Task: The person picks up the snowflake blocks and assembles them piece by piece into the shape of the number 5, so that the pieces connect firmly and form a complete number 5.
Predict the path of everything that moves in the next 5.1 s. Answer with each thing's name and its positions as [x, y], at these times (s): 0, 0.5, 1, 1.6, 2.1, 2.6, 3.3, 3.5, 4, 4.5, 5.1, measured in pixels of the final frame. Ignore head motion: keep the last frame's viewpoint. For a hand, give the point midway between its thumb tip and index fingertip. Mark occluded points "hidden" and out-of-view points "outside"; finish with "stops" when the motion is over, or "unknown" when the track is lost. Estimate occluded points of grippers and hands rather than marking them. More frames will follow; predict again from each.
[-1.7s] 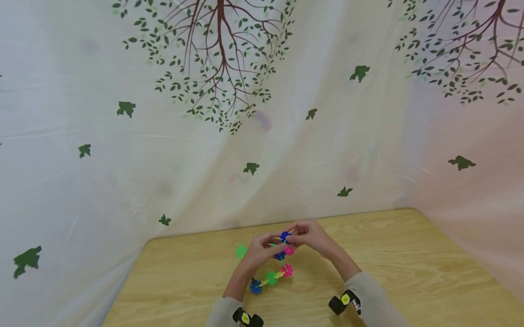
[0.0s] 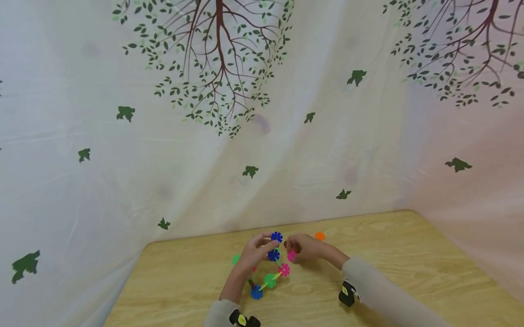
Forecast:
pink snowflake block: [292, 255] [295, 254] [287, 238] [282, 241] stops
right hand: [291, 255] [292, 251] [286, 239] [283, 242] [280, 242] [280, 242] [280, 244] [280, 245] [279, 244] [279, 246] [289, 241]

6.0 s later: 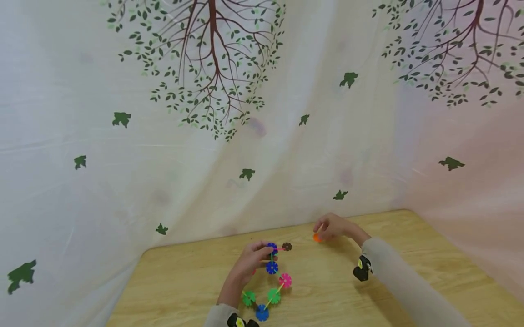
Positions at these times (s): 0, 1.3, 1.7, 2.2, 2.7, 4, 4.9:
orange snowflake block: [318, 238] [312, 245] [297, 241] [289, 242] [287, 242] [283, 241] [282, 244]
right hand: [318, 235] [311, 242] [297, 238] [290, 239] [287, 238] [284, 238] [282, 241]

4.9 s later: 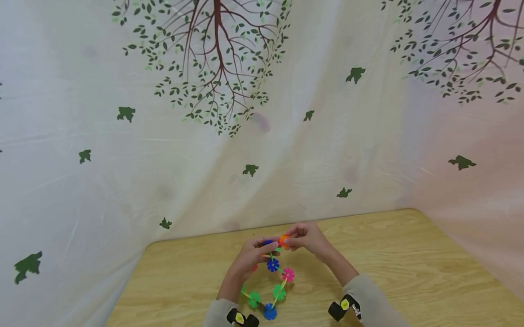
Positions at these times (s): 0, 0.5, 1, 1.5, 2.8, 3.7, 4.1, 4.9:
orange snowflake block: [284, 242] [281, 241] [278, 238] [277, 237] [279, 242] [276, 241] [275, 240] [273, 237]

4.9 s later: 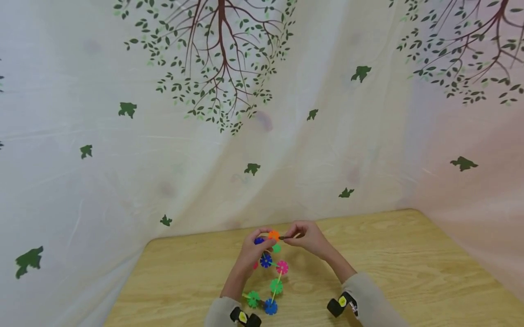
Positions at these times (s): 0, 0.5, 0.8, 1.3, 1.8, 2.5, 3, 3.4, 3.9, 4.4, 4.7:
multicolored snowflake block assembly: [266, 261] [267, 262] [268, 265] [273, 266] [275, 259] [263, 257] [264, 261] [264, 261] [252, 259] stops
orange snowflake block: [273, 235] [273, 236] [274, 238] [274, 238] [279, 233] [273, 234] [276, 236] [277, 237] [263, 235] stops
brown snowflake block: [284, 237] [284, 238] [285, 240] [284, 240] [289, 235] [283, 237] [284, 241] [285, 244] [272, 240] stops
left hand: [276, 235] [277, 237] [278, 239] [280, 240] [279, 241] [273, 236] [275, 239] [276, 239] [265, 236] stops
right hand: [286, 239] [285, 241] [285, 242] [284, 241] [289, 237] [283, 240] [280, 238] [279, 234] [277, 244] stops

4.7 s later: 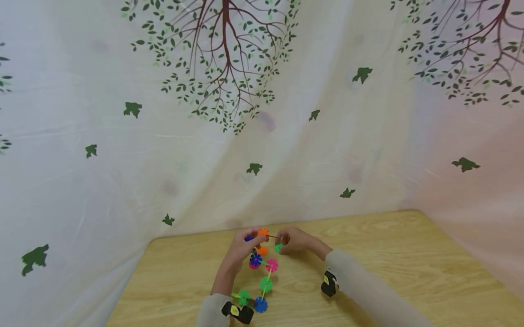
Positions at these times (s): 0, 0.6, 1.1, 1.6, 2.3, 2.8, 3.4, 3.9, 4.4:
green snowflake block: [278, 248] [283, 242] [283, 231] stops
right hand: [279, 248] [284, 240] [283, 228] stops

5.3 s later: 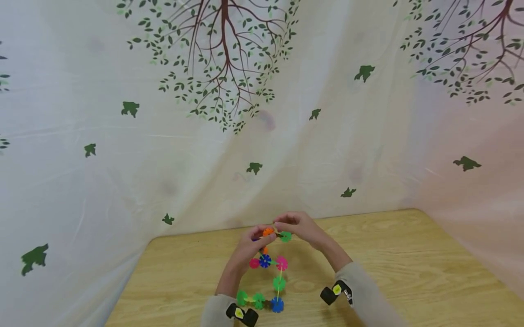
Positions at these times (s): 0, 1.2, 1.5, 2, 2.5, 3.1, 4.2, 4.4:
multicolored snowflake block assembly: [265, 261] [277, 259] [277, 261] [277, 262] [278, 264] [278, 265] stops
orange snowflake block: [269, 233] [290, 235] [289, 237] [288, 237] [293, 232] [293, 234] [292, 235] [290, 237]
green snowflake block: [286, 236] [304, 250] [303, 251] [304, 251] [306, 245] [310, 244] hidden hidden
left hand: [275, 232] [275, 238] [278, 240] [277, 241] [278, 242] [280, 243] stops
right hand: [275, 225] [282, 238] [279, 244] [279, 244] [283, 237] [284, 242] [285, 246] [284, 247]

